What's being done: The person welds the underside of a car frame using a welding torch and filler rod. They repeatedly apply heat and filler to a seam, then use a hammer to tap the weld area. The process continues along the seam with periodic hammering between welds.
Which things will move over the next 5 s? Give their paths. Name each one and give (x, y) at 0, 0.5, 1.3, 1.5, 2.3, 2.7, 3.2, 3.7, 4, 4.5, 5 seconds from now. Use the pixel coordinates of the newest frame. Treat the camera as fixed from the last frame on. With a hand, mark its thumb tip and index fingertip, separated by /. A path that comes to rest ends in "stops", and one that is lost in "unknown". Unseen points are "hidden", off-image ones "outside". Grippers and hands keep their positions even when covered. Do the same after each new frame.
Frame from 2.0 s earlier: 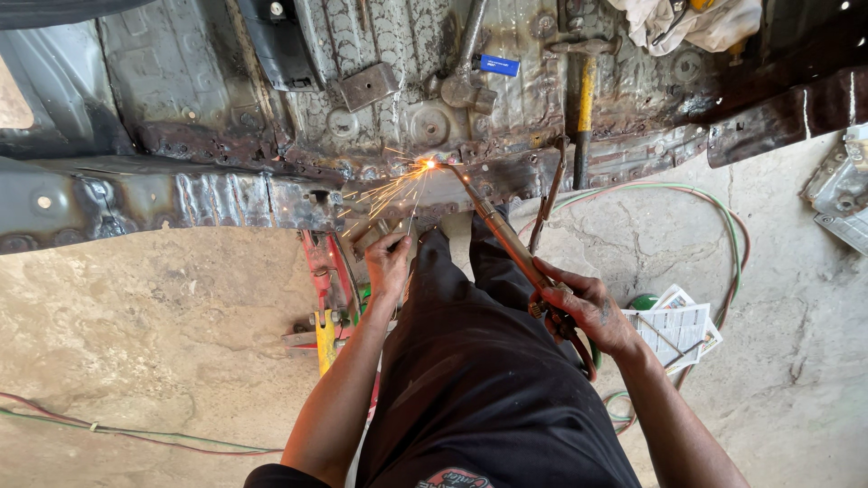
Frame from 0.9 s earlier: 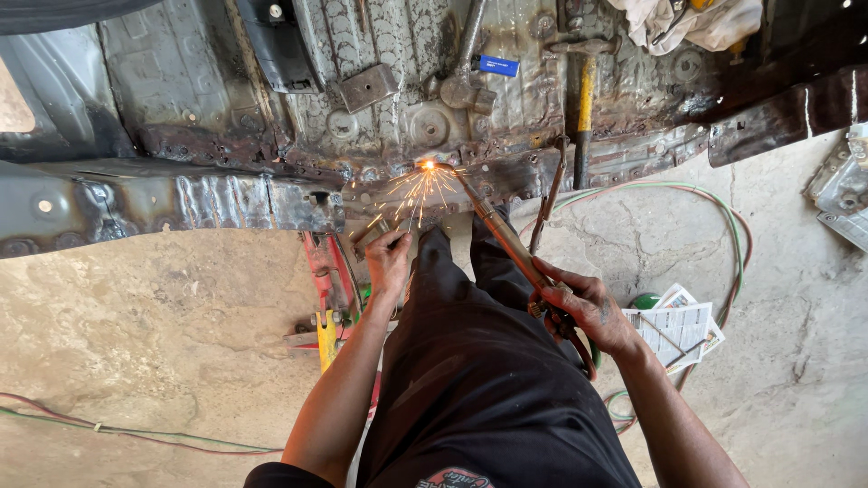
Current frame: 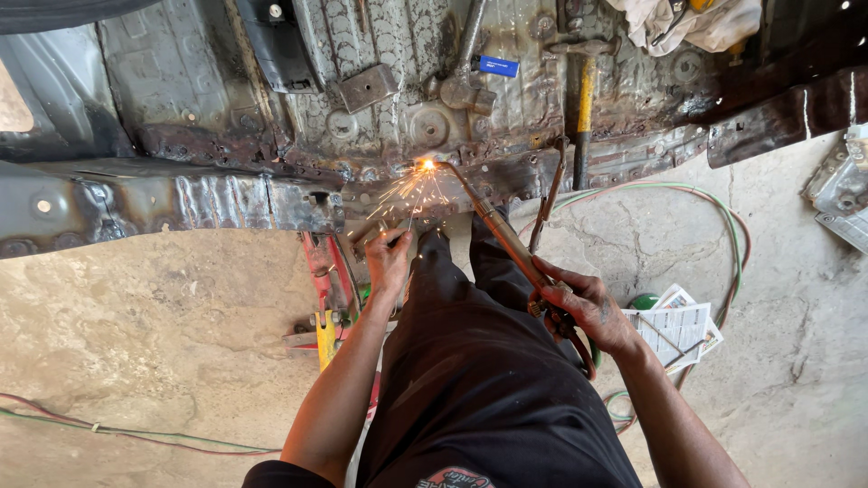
brass gas welding torch: (509, 240) (509, 242) (509, 241) (508, 241) (506, 240) (452, 242) (378, 314) (371, 359) (362, 347) (356, 353) (351, 353)
thin bent filler rod: (411, 221) (412, 222) (411, 221) (412, 221) (411, 221) (391, 277) (413, 360) (403, 392) (398, 382) (390, 389) (389, 390)
yellow-handled hammer: (585, 106) (585, 106) (585, 106) (585, 106) (585, 106) (585, 106) (585, 106) (628, 92) (497, 196) (484, 188) (472, 191)
left hand: (411, 229)/(412, 227) (412, 230)/(413, 228) (412, 228)/(413, 227) (413, 227)/(414, 224) (412, 230)/(413, 230) (381, 236)/(388, 240) (366, 306)/(393, 302) (343, 352)/(373, 345) (338, 342)/(364, 336) (333, 348)/(358, 342) (331, 346)/(357, 341)
right hand: (547, 288)/(535, 260) (547, 291)/(534, 262) (546, 290)/(534, 262) (546, 290)/(535, 262) (549, 292)/(537, 263) (514, 325)/(498, 280) (537, 201)/(526, 197) (622, 96)/(634, 102) (506, 209)/(511, 207) (486, 200)/(495, 194) (479, 203)/(487, 197)

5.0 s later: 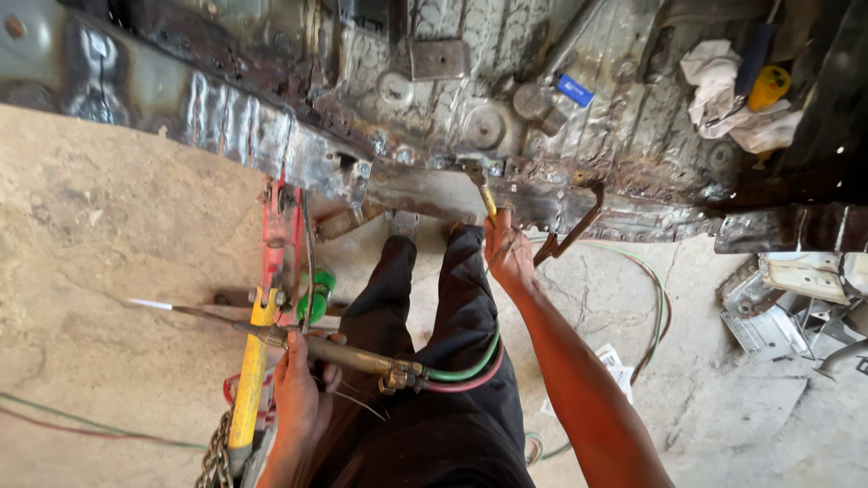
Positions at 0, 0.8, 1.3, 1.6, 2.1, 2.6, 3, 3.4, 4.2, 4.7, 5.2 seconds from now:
brass gas welding torch: (312, 346) (382, 327) (507, 284) (601, 298) (555, 316) (514, 307) (507, 286) stops
thin bent filler rod: (347, 397) (410, 381) (487, 339) (487, 341) (369, 275) (380, 193) (376, 198) stops
yellow-handled hammer: (490, 206) (639, 147) (639, 155) stops
left hand: (291, 332)/(322, 333) (361, 314)/(389, 314) (496, 279)/(500, 274) (504, 316)/(495, 267) (399, 246)/(396, 201) (365, 224)/(376, 207) (358, 228)/(365, 218) stops
right hand: (487, 220)/(497, 217) (581, 207)/(604, 165) (548, 383)/(541, 311) (586, 392)/(601, 335) (535, 405)/(560, 355) (511, 380)/(523, 336) (504, 360)/(515, 315) (491, 358)/(505, 309) (521, 337)/(508, 307) stops

